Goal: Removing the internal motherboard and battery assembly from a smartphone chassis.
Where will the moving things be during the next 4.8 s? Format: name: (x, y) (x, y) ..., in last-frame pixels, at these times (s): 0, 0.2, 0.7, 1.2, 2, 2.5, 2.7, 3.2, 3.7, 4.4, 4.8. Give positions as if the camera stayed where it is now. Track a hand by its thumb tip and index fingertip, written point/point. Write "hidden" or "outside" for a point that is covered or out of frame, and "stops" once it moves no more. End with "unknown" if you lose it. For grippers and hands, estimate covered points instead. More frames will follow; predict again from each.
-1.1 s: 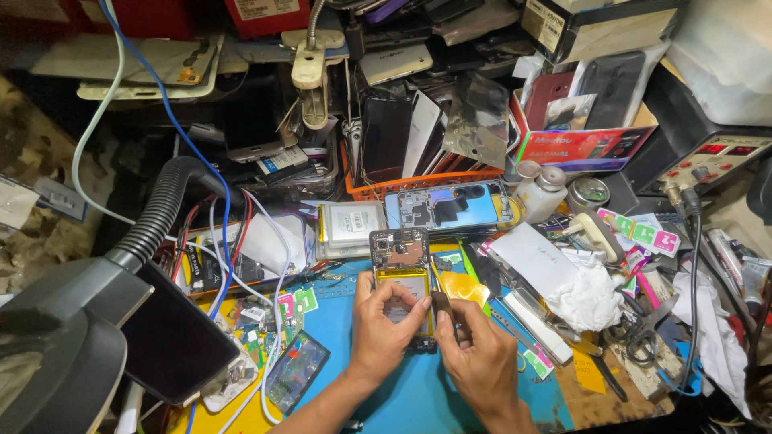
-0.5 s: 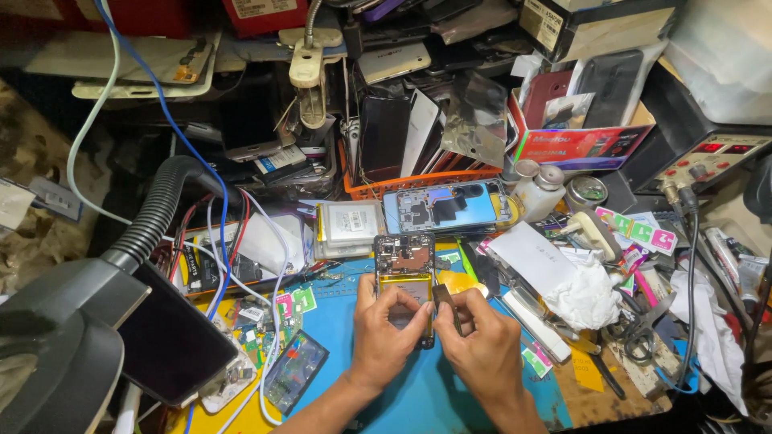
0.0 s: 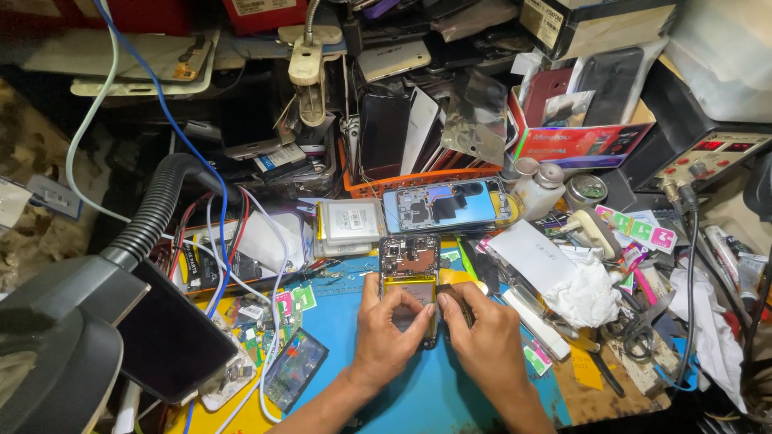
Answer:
opened smartphone with yellow-edged battery: (408, 292) (408, 290) (413, 293) (402, 290) (402, 280) (388, 301) (387, 298) (395, 300) (397, 300) (402, 304) (405, 306)
dark metal tweezers: (444, 301) (447, 298) (449, 301) (441, 298) (434, 287) (434, 277) (434, 277) (434, 277) hidden hidden hidden
left hand: (429, 307)/(418, 313) (429, 306)/(418, 314) (431, 308)/(420, 317) (422, 296)/(411, 304) (411, 291)/(383, 267) (357, 269)/(425, 274) (358, 272)/(420, 270) (365, 284)/(424, 264) (369, 288)/(426, 262) (381, 295)/(438, 288) (387, 296)/(435, 307)
right hand: (444, 300)/(448, 302) (446, 296)/(451, 291) (449, 307)/(452, 305) (453, 313)/(459, 293) (431, 312)/(425, 300) (427, 315)/(410, 312) (437, 307)/(434, 296) (419, 312)/(427, 285) (419, 310)/(427, 275) (424, 312)/(426, 265) (430, 315)/(426, 268)

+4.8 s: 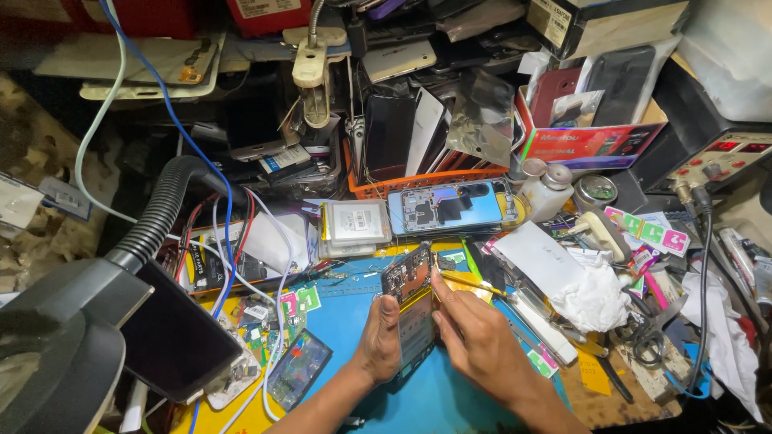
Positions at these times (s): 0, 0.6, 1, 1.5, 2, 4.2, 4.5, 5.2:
opened smartphone with yellow-edged battery: (410, 309) (413, 309) (413, 311) (415, 315) (414, 312) hidden outside (418, 402)
left hand: (392, 299)/(441, 310) (394, 296)/(444, 296) (394, 296)/(448, 288) (398, 303)/(446, 316) (393, 306)/(450, 309) unknown

